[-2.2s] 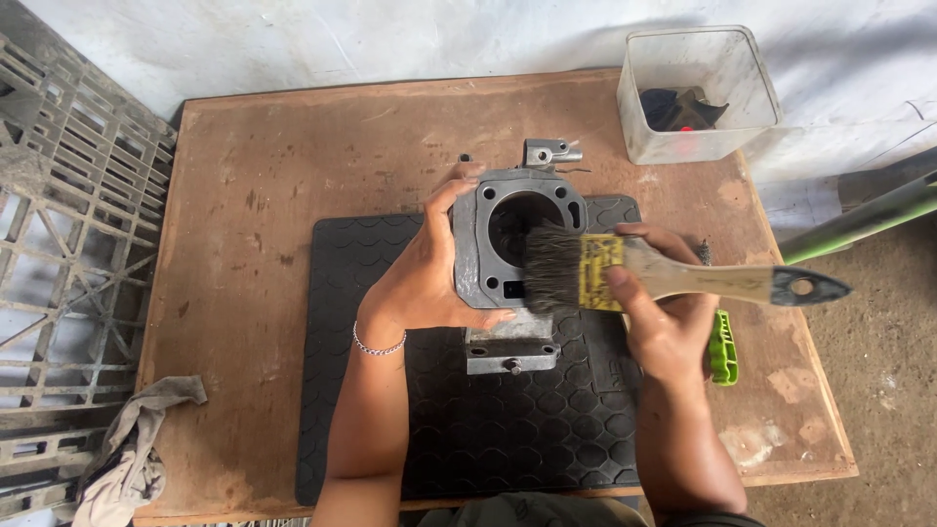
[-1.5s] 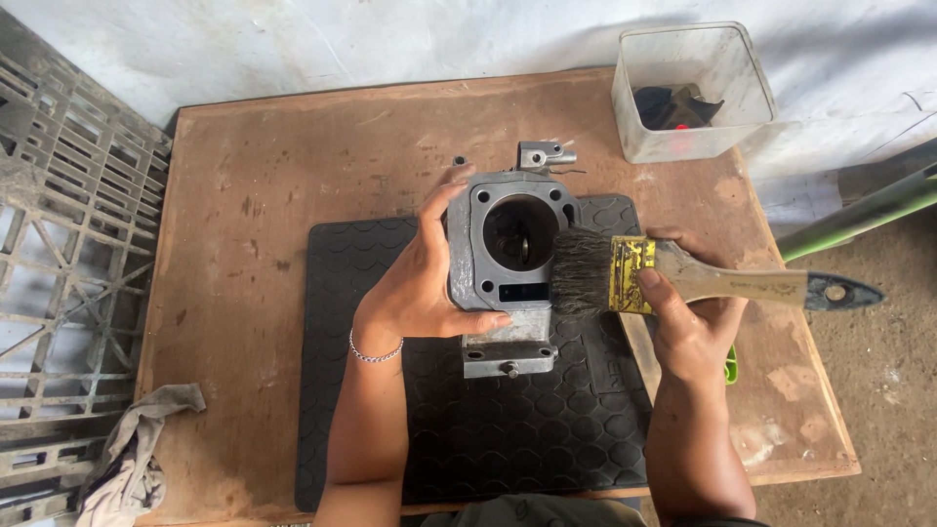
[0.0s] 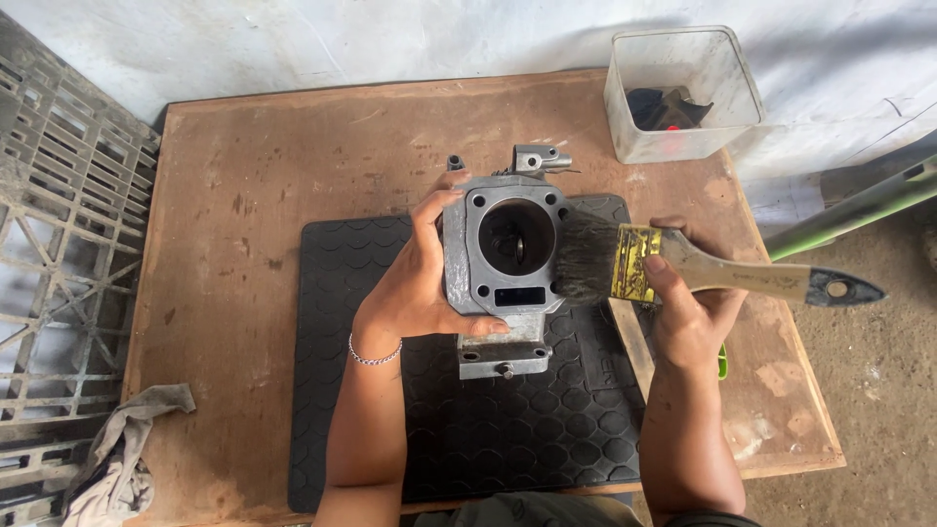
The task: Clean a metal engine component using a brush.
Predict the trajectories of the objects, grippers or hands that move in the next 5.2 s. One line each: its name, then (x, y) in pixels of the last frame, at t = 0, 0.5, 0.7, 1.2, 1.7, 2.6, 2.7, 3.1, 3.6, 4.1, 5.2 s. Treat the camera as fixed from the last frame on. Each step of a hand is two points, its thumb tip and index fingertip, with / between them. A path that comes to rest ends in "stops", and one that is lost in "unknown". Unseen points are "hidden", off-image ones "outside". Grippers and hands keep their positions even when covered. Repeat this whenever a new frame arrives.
wooden-handled paintbrush: (688, 269) (678, 290) (669, 287) (607, 291) (584, 294) (684, 291) (683, 278) (685, 208) (676, 253) (599, 290) (687, 218)
right hand: (629, 265)/(661, 227) (623, 280)/(650, 246) (615, 279)/(639, 246) (551, 287)/(569, 243) (527, 292)/(547, 253) (626, 280)/(667, 245) (626, 270)/(669, 235) (642, 203)/(683, 169) (621, 246)/(658, 205) (540, 296)/(565, 252) (632, 212)/(665, 175)

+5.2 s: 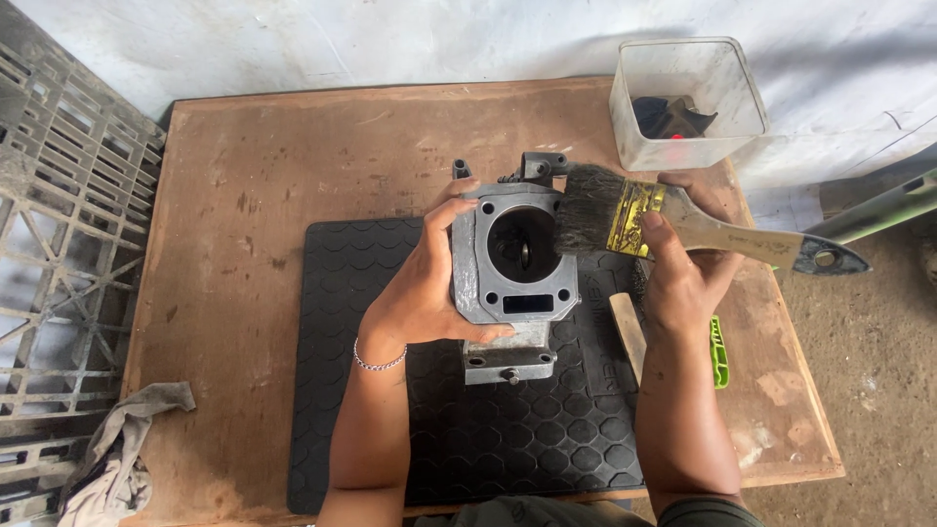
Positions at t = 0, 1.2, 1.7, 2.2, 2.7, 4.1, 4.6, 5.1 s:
wooden-handled paintbrush: (690, 228) (623, 305) (576, 312) (626, 318) (671, 291) (669, 305) (577, 316) (661, 312)
left hand: (515, 334)/(480, 200) (512, 344)/(483, 197) (510, 318)/(485, 193) (509, 328)/(484, 196) (515, 328)/(481, 195) (518, 330)/(483, 198) (514, 315)/(482, 190) (516, 333)/(477, 196)
right hand: (635, 222)/(668, 186) (564, 300)/(584, 259) (525, 309)/(545, 270) (570, 314)/(597, 277) (628, 282)/(653, 245) (616, 306)/(639, 267) (525, 320)/(545, 279) (605, 311)/(631, 275)

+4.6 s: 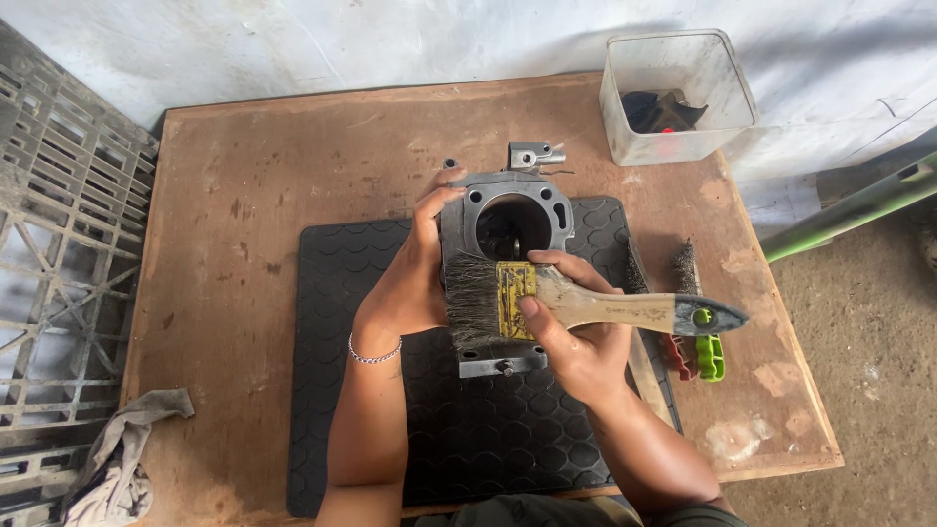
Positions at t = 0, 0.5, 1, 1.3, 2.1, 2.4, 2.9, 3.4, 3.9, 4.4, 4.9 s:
wooden-handled paintbrush: (565, 303) (650, 297) (662, 259) (666, 207) (681, 267) (679, 285) (589, 294) (662, 281) (663, 193) (673, 236) (677, 283)
left hand: (503, 305)/(467, 181) (506, 323)/(462, 187) (508, 320)/(465, 190) (506, 326)/(465, 193) (507, 325)/(466, 191) (510, 325)/(470, 190) (492, 319)/(469, 180) (507, 325)/(466, 192) stops
right hand: (514, 309)/(532, 267) (595, 298)/(620, 261) (612, 265)/(639, 227) (627, 207)/(652, 170) (632, 266)/(660, 227) (631, 291)/(659, 247) (533, 304)/(554, 260) (606, 280)/(635, 240) (615, 191)/(644, 154) (630, 238)/(652, 197) (636, 287)/(659, 242)

